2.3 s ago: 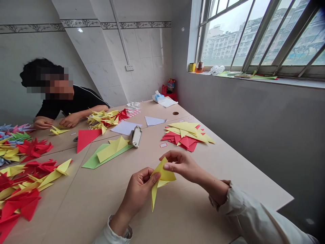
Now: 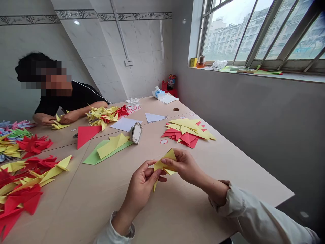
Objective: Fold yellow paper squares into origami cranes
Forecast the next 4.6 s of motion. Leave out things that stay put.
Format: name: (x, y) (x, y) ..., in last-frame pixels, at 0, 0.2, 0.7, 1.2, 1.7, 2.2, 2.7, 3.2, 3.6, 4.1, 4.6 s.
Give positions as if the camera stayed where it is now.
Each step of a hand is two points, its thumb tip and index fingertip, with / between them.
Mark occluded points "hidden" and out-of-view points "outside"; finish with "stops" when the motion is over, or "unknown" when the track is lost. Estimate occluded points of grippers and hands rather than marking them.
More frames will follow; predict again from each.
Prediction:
yellow origami paper: (164, 165) (164, 167) (165, 166) (167, 162) (166, 164) (170, 154) (159, 167) (162, 169) (152, 166) (158, 166) (161, 158)
left hand: (162, 170)/(160, 164) (161, 169)/(160, 167) (160, 168)/(158, 158) (159, 168)/(166, 171) (159, 167)/(161, 182) (156, 165)/(160, 170) (154, 166)/(155, 162) (153, 174)/(162, 164) (154, 163)/(156, 163) (161, 169)/(151, 155) (165, 171)/(165, 163)
right hand: (163, 159)/(167, 165) (163, 162)/(167, 168) (165, 160)/(167, 166) (167, 155)/(170, 161) (166, 157)/(168, 162) (173, 148)/(175, 152) (163, 164)/(160, 161) (166, 168)/(168, 168) (164, 157)/(164, 163) (159, 164)/(162, 165) (162, 158)/(166, 158)

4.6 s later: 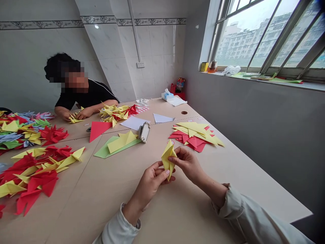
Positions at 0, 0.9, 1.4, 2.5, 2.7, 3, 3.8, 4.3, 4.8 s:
yellow origami paper: (169, 159) (169, 169) (170, 184) (168, 186) (169, 185) (168, 187) (169, 171) (165, 167) (165, 169)
left hand: (172, 171)/(173, 164) (165, 166)/(161, 155) (158, 164)/(160, 171) (149, 156)/(152, 163) (161, 162)/(160, 164) (162, 163)/(158, 174) (165, 163)/(165, 165) (163, 164)/(160, 166) (168, 166)/(161, 165)
right hand: (170, 158)/(174, 159) (166, 166)/(168, 165) (166, 182)/(167, 179) (163, 184)/(168, 182) (165, 181)/(168, 179) (164, 183)/(167, 181) (167, 162)/(171, 167) (168, 161)/(171, 163) (167, 163)/(168, 165)

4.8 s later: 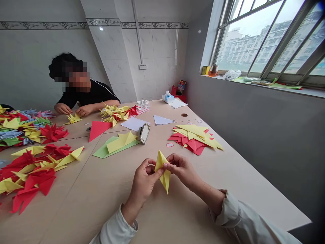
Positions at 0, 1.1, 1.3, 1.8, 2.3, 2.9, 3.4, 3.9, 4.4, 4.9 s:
yellow origami paper: (163, 171) (166, 175) (167, 176) (167, 174) (166, 171) (164, 171) (164, 171) (166, 172) (162, 175) (162, 175)
left hand: (166, 168)/(159, 166) (169, 174)/(168, 170) (170, 175)/(169, 172) (169, 173)/(165, 168) (164, 165)/(165, 173) (171, 169)/(169, 175) (168, 168)/(168, 173) (171, 172)/(169, 178) (165, 166)/(165, 173) (163, 165)/(164, 174)
right hand: (165, 164)/(166, 166) (168, 163)/(165, 168) (169, 160)/(170, 166) (170, 155)/(173, 164) (171, 158)/(172, 164) (172, 157)/(173, 163) (168, 160)/(170, 165) (171, 157)/(171, 161) (168, 160)/(168, 164) (166, 162)/(165, 163)

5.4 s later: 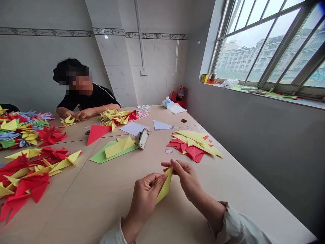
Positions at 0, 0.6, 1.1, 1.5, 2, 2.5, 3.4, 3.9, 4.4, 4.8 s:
yellow origami paper: (165, 185) (159, 185) (160, 181) (154, 175) (154, 175) (161, 167) (160, 180) stops
left hand: (165, 177)/(167, 185) (163, 174)/(163, 181) (168, 178)/(165, 179) (159, 171)/(158, 172) (159, 171)/(157, 172) (165, 175)/(164, 173) (154, 180)/(151, 174) (175, 220)/(167, 180) (168, 222)/(159, 178) (167, 228)/(162, 183)
right hand: (173, 159)/(168, 171) (164, 171)/(169, 175) (166, 168)/(173, 173) (162, 172)/(165, 172) (161, 174)/(160, 180) (166, 166)/(169, 173) (165, 177)/(158, 167) (169, 194)/(161, 174) (173, 224)/(162, 184) (173, 222)/(163, 185)

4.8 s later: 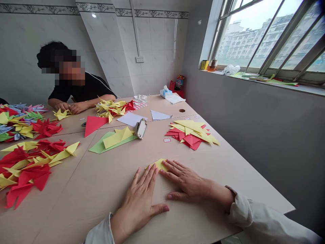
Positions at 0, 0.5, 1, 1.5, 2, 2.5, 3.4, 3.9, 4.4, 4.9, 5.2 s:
yellow origami paper: (160, 165) (162, 167) (160, 164) (162, 163) (162, 162) (163, 162) (164, 164) (161, 166) (162, 169) (162, 173) (163, 175)
left hand: (166, 207)/(161, 169) (163, 201)/(154, 169) (164, 202)/(154, 167) (164, 190)/(164, 171) (164, 189)/(165, 169) (166, 187)/(166, 169) (166, 187)/(166, 172) (156, 175)/(159, 165) (156, 170)/(159, 170) stops
right hand: (171, 201)/(161, 170) (184, 198)/(176, 167) (166, 170)/(164, 170) (169, 164)/(169, 169) (169, 162)/(168, 167) (170, 164)/(170, 166) (174, 160)/(173, 163) (171, 173)/(166, 176) (170, 167)/(165, 168) (167, 166)/(162, 168) (168, 167)/(163, 171)

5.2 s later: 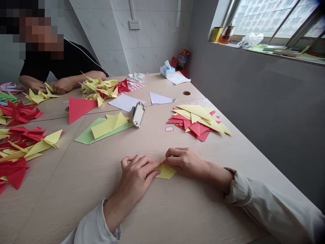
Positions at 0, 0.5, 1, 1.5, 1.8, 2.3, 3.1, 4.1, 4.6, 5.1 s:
yellow origami paper: (165, 171) (166, 170) (166, 169) (167, 169) (167, 169) (166, 170) (164, 169) (168, 167) (165, 167) (159, 163)
left hand: (157, 169)/(162, 165) (156, 169)/(160, 168) (156, 168)/(159, 170) (157, 169)/(162, 168) (156, 169)/(158, 169) (157, 169)/(162, 166) (155, 176)/(164, 178) (149, 175)/(167, 179) (146, 176)/(168, 179) (153, 166)/(155, 157)
right hand: (170, 163)/(164, 166) (178, 164)/(169, 164) (179, 164)/(167, 165) (179, 163)/(169, 165) (187, 157)/(179, 162) (175, 164)/(165, 167) (172, 169)/(171, 174) (188, 156)/(185, 157) (177, 171)/(171, 175) (172, 166)/(169, 157)

